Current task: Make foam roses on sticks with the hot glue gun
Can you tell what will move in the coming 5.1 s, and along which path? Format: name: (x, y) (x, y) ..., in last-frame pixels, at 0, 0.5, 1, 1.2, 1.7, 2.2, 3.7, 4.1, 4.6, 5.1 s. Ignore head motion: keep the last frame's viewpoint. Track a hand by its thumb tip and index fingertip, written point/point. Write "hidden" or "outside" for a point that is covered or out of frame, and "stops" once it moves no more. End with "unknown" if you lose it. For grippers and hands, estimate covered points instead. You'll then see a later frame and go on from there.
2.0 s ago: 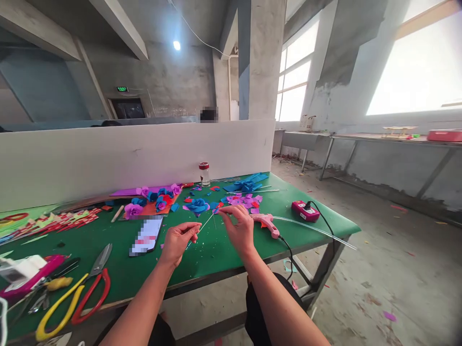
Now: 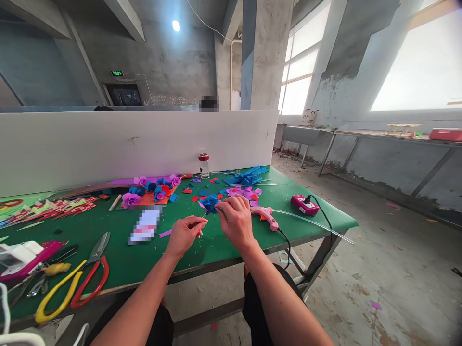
blue foam rose on a stick: (210, 203) (204, 200) (211, 202) (211, 203) (200, 205) (194, 204) (189, 208) (185, 198) (188, 199) (199, 200)
left hand: (207, 222)/(209, 223) (207, 221)/(207, 221) (209, 224)/(210, 225) (209, 224)/(209, 226) (203, 220)/(203, 223) (196, 216)/(197, 219) (183, 217)/(184, 222) (194, 216)/(194, 216) (203, 220)/(201, 219) (210, 225)/(208, 222)
right hand: (218, 207)/(214, 209) (227, 202)/(224, 204) (214, 209)/(213, 209) (216, 209)/(214, 211) (234, 200)/(229, 198) (208, 211)/(205, 217) (227, 204)/(221, 213) (216, 208)/(211, 219) (210, 211)/(211, 218) (207, 209)/(205, 213)

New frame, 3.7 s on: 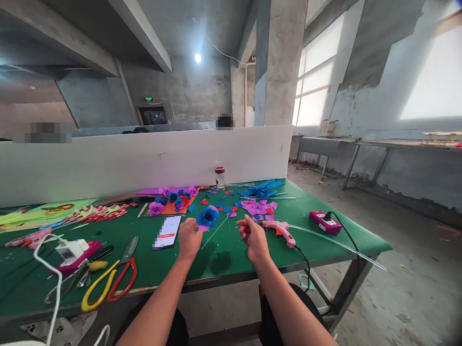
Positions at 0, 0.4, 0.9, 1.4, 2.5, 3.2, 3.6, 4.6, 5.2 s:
blue foam rose on a stick: (208, 217) (205, 208) (208, 209) (218, 210) (221, 214) (217, 217) (217, 218) (218, 218) (226, 211)
left hand: (203, 225)/(204, 230) (213, 225)/(213, 225) (221, 229)/(219, 228) (228, 235)/(225, 232) (233, 237)/(228, 238) (219, 223)/(212, 235) (220, 225)/(213, 234) (221, 224)/(214, 233) (218, 226)/(218, 227)
right hand: (244, 215)/(238, 224) (233, 218)/(228, 229) (227, 221)/(228, 228) (225, 219)/(223, 223) (220, 224)/(220, 227) (218, 226)/(217, 233) (218, 226)/(218, 234) (220, 228)/(219, 231) (228, 222)/(228, 225)

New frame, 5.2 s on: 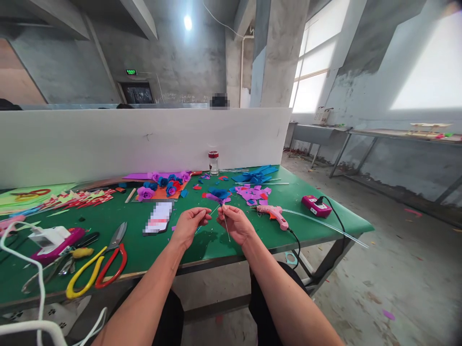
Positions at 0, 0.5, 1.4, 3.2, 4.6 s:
blue foam rose on a stick: (219, 196) (222, 195) (164, 169) (152, 153) (148, 166)
left hand: (211, 211)/(211, 212) (211, 218)/(206, 219) (165, 181)/(161, 182) (147, 165)/(149, 164) (148, 176)/(144, 176)

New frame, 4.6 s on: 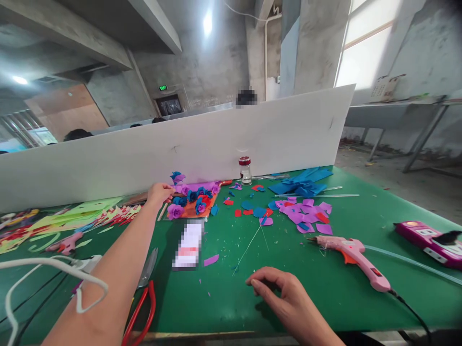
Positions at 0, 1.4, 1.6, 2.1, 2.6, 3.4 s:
blue foam rose on a stick: (177, 179) (229, 201) (238, 202) (224, 192) (209, 164) (217, 172)
left hand: (178, 190)/(173, 191) (241, 217)/(238, 219) (251, 220)/(249, 223) (236, 206)/(233, 210) (213, 173)/(213, 177) (210, 171)/(210, 172)
right hand: (252, 280)/(248, 292) (236, 223)/(234, 228) (248, 228)/(244, 231) (249, 240)/(246, 245) (242, 221)/(240, 225) (242, 224)/(248, 232)

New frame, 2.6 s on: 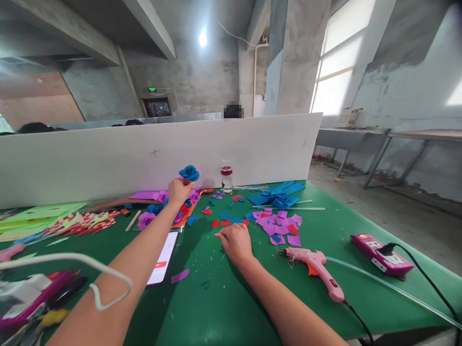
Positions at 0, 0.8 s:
blue foam rose on a stick: (189, 174) (198, 181)
right hand: (218, 234)/(216, 238) (217, 238)/(223, 246)

